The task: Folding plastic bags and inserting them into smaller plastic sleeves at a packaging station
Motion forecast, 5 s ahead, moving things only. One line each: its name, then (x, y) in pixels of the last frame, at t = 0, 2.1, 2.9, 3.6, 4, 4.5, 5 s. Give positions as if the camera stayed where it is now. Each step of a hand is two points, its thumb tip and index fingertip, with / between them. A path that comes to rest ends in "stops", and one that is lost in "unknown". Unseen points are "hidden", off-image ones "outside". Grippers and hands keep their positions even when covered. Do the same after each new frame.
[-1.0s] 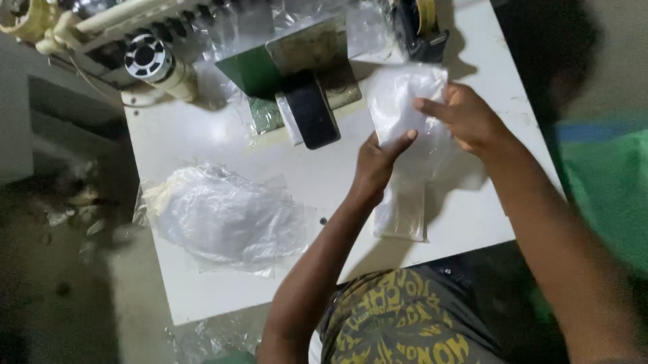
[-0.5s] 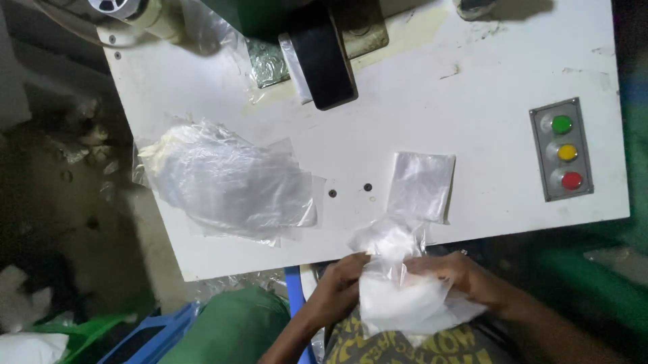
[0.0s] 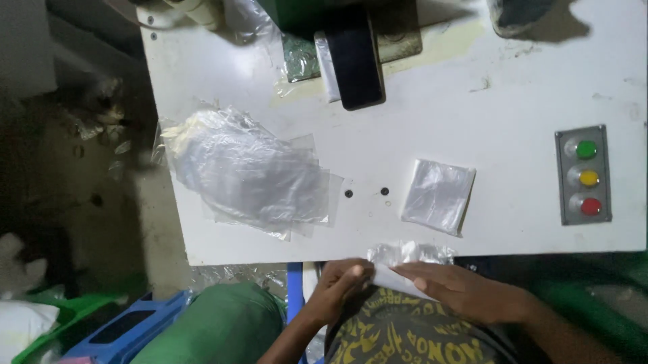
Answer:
stack of clear plastic bags: (403, 275) (413, 191) (389, 175) (406, 187) (405, 178) (403, 221) (397, 234)
small clear plastic sleeve: hidden (366, 177) (397, 178) (413, 184) (405, 178) (403, 213) (397, 234)
left hand: (362, 265)/(362, 288) (355, 211)/(358, 181) (423, 236)/(427, 214) (396, 202)/(387, 165) (391, 197)/(379, 166) (396, 206)/(390, 197) (390, 215)/(385, 214)
right hand: (414, 277)/(391, 271) (417, 204)/(400, 189) (420, 185)/(406, 168) (381, 223)/(383, 182) (408, 187)/(413, 151) (407, 208)/(406, 199) (403, 213)/(399, 210)

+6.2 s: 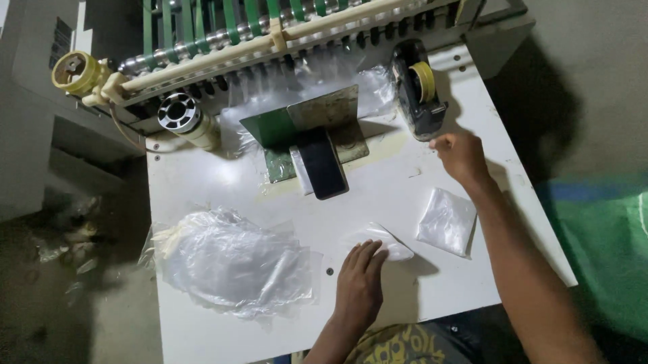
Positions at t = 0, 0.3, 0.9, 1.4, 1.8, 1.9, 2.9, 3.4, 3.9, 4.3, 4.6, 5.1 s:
stack of clear plastic bags: (380, 244) (387, 237) (458, 222) (450, 226) outside hidden hidden hidden hidden hidden hidden hidden
sleeved packet of folded bags: (447, 221) (447, 221) (453, 229) (435, 232) outside hidden hidden hidden hidden hidden hidden hidden
small clear plastic sleeve: (380, 244) (387, 237) (458, 222) (450, 226) outside hidden hidden hidden hidden hidden hidden hidden
left hand: (373, 264)/(385, 249) (400, 263)/(401, 260) (450, 205)/(426, 190) (443, 210)/(441, 218) (408, 191)/(413, 179) (385, 186)/(413, 178) (249, 122)/(251, 123) (220, 127)/(241, 129) (214, 133)/(239, 133) (212, 136)/(240, 135) (213, 137)/(242, 138) (260, 98)/(260, 111)
right hand: (431, 138)/(431, 144) (406, 245)/(409, 241) (458, 236)/(473, 235) (462, 242)/(460, 239) outside outside (388, 59)/(372, 82) (389, 66)/(372, 76) (390, 67)/(376, 80) (391, 69)/(377, 83) (391, 70)/(378, 82) (361, 76)/(359, 80)

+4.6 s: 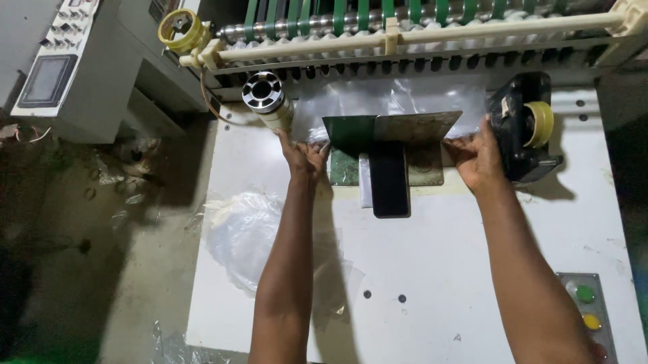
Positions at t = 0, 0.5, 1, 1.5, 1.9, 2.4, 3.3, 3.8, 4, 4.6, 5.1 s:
stack of clear plastic bags: (337, 103) (338, 101) (277, 127) (390, 248) (430, 275) outside outside (416, 329) (440, 330) (370, 347) (417, 294)
stack of clear plastic bags: (440, 100) (439, 99) (484, 154) (495, 233) stops
small clear plastic sleeve: hidden hidden hidden hidden hidden hidden hidden hidden hidden (344, 301) (370, 282)
left hand: (279, 131)/(305, 138) (336, 106)/(331, 117) (296, 133)/(270, 127) (394, 276)/(384, 241) (375, 278)/(383, 271) outside (384, 363)/(384, 357) (393, 316)/(390, 296) (355, 301)/(354, 278) (350, 317)/(355, 309) (378, 316)/(375, 295)
right hand: (489, 113)/(466, 120) (447, 105)/(443, 108) (506, 176)/(491, 167) (473, 330)/(480, 248) (439, 274)/(445, 262) outside outside/(406, 357) (427, 344)/(427, 320) (438, 336)/(437, 315) (377, 360)/(364, 336) (427, 321)/(403, 287)

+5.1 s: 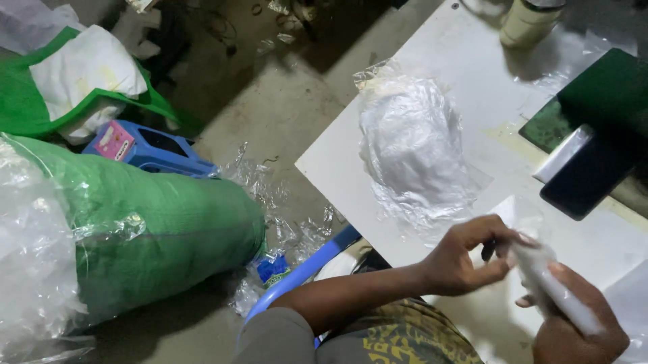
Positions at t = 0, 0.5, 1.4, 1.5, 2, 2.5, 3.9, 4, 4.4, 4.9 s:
stack of clear plastic bags: (555, 283) (566, 262) (513, 290) (509, 287) (490, 293) (472, 315) (543, 287) (549, 291) (514, 346) (522, 330)
small clear plastic sleeve: (526, 238) (566, 262) (522, 292) (520, 290) (493, 289) (472, 315) (543, 287) (549, 291) (514, 346) (522, 330)
left hand: (513, 268)/(533, 251) (553, 321)/(578, 322) (511, 293)/(528, 259) (511, 290)/(531, 256) (495, 290)/(515, 254) (500, 302)/(503, 295) (545, 304)/(568, 306) (551, 318)/(574, 320) (564, 344)/(584, 350) outside/(618, 261)
right hand: (555, 310)/(555, 267) (563, 311)/(570, 305) (494, 299)/(518, 274) (479, 299)/(511, 270) (522, 296)/(541, 278) (510, 318)/(507, 309) outside outside (559, 350)/(577, 363) outside

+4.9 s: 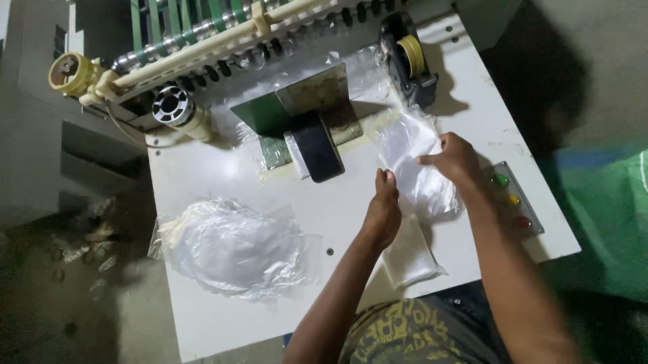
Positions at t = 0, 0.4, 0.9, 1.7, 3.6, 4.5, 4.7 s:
stack of clear plastic bags: (420, 165) (413, 162) (407, 325) (379, 300) (388, 225) (371, 238) (370, 242)
small clear plastic sleeve: hidden hidden hidden hidden (338, 225) (376, 236) (370, 239)
left hand: (385, 170)/(378, 170) (404, 167)/(369, 169) (370, 304)/(384, 303) (365, 302)/(363, 289) (328, 253)/(328, 231) (368, 254)/(361, 227) (366, 247)/(348, 219)
right hand: (418, 160)/(438, 144) (424, 152)/(423, 142) (426, 315)/(402, 321) (394, 277)/(374, 296) (388, 241)/(372, 233) (380, 224)/(371, 226) (380, 220)/(372, 225)

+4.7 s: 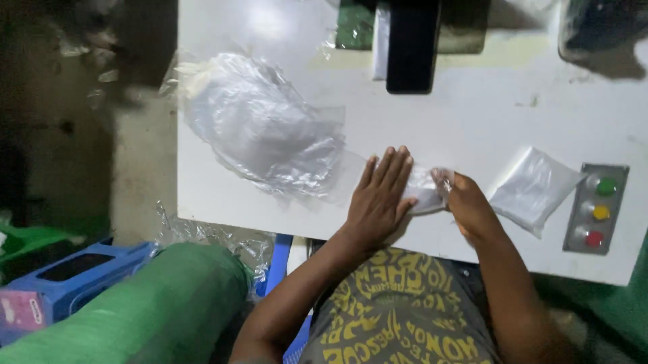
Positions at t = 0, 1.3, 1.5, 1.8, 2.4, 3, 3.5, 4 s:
stack of clear plastic bags: (417, 189) (414, 223) (417, 232) (409, 237) (425, 203) (447, 185) (469, 181) (494, 217)
small clear plastic sleeve: (423, 189) (416, 215) (417, 232) (409, 237) (425, 203) (447, 185) (469, 181) (494, 217)
left hand: (419, 199)/(412, 158) (413, 206)/(409, 192) (412, 220)/(412, 212) (407, 213)/(405, 213) (422, 203)/(413, 196) (427, 207)/(447, 199) (447, 211)/(472, 202) (476, 231)/(501, 221)
right hand: (441, 171)/(428, 172) (424, 209)/(425, 198) (424, 217)/(418, 213) (416, 221)/(415, 221) (438, 198)/(434, 185) outside/(619, 3) (536, 124)/(547, 94) (497, 222)/(505, 219)

